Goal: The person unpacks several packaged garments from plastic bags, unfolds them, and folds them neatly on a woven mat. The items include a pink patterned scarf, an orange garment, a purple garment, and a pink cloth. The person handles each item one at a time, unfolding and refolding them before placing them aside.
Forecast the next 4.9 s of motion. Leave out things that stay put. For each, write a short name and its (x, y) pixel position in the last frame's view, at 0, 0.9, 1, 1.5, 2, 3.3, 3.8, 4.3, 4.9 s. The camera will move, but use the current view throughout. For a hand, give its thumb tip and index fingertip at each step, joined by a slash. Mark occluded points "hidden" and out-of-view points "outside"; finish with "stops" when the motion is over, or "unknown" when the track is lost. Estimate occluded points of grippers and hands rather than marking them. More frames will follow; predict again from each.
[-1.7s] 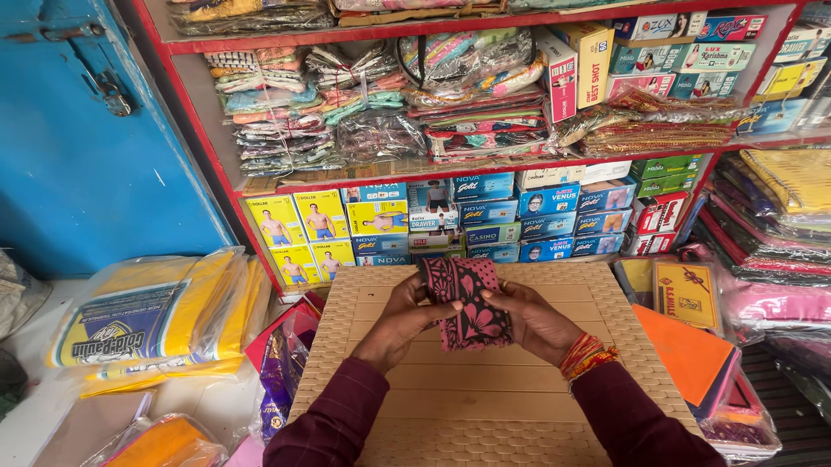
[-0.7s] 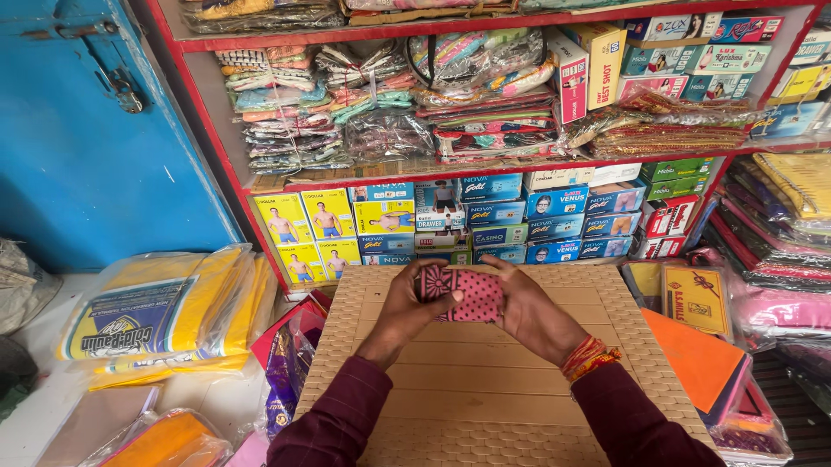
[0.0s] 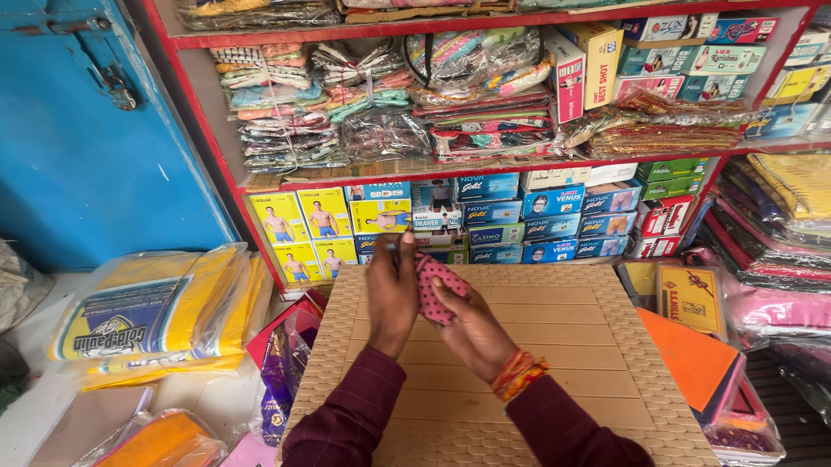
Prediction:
pink and black patterned scarf: (438, 289) (429, 262) (423, 267) (308, 237) (146, 303) hidden hidden hidden (309, 390)
purple printed plastic bag: (282, 376) (282, 376) (282, 376) (282, 376) (282, 376) (282, 376) (301, 388) (183, 405) (172, 407)
left hand: (408, 235)/(406, 245) (390, 243)/(378, 237) (413, 252)/(422, 251) (299, 233)/(300, 223) (108, 288)/(127, 281) outside (287, 412)/(279, 415) (168, 435)/outside (300, 349)/(292, 355)
right hand: (437, 285)/(421, 266) (431, 268)/(425, 251) (412, 283)/(421, 253) (361, 321)/(383, 255) (249, 346)/(263, 300) (258, 365)/(243, 349) (281, 341)/(275, 316) (285, 338)/(282, 310) (289, 335)/(300, 304)

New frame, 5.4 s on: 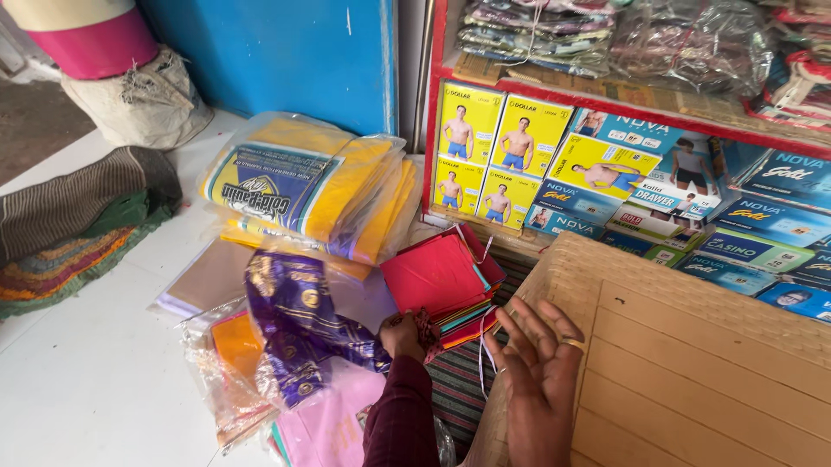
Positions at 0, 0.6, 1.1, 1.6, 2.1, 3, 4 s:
pink and black patterned scarf: (425, 331) (483, 337) (731, 362) outside outside (686, 453) outside
plain reddish-pink cloth: (434, 274) (469, 244) outside outside outside outside outside
left hand: (409, 309)/(409, 310) (447, 208)/(450, 196) outside outside outside (810, 408)/(741, 398) outside
right hand: (514, 346)/(544, 306) (497, 352)/(528, 315) outside outside outside outside outside

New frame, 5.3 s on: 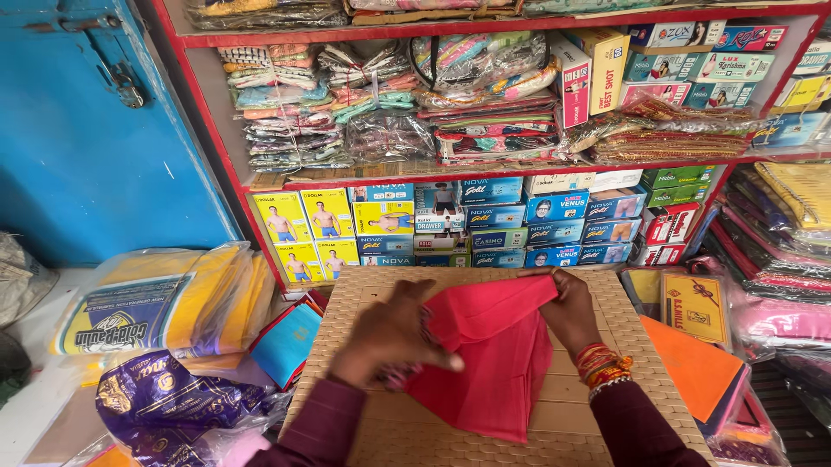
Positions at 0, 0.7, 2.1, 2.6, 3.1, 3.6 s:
pink and black patterned scarf: (397, 372) (407, 313) (346, 369) (376, 352) (318, 319) (281, 337)
plain reddish-pink cloth: (486, 353) (462, 353) (434, 329) (432, 329) (405, 319) (395, 330)
left hand: (454, 371)/(427, 283) (415, 266)/(412, 270) (380, 349)/(377, 300) (425, 291)/(397, 278) (327, 283)/(324, 281) (296, 300)/(300, 310)
right hand: (527, 291)/(522, 277) (504, 350)/(507, 322) (486, 307)/(488, 296) (447, 273)/(446, 274) (450, 366)/(450, 310) (473, 289)/(467, 276)

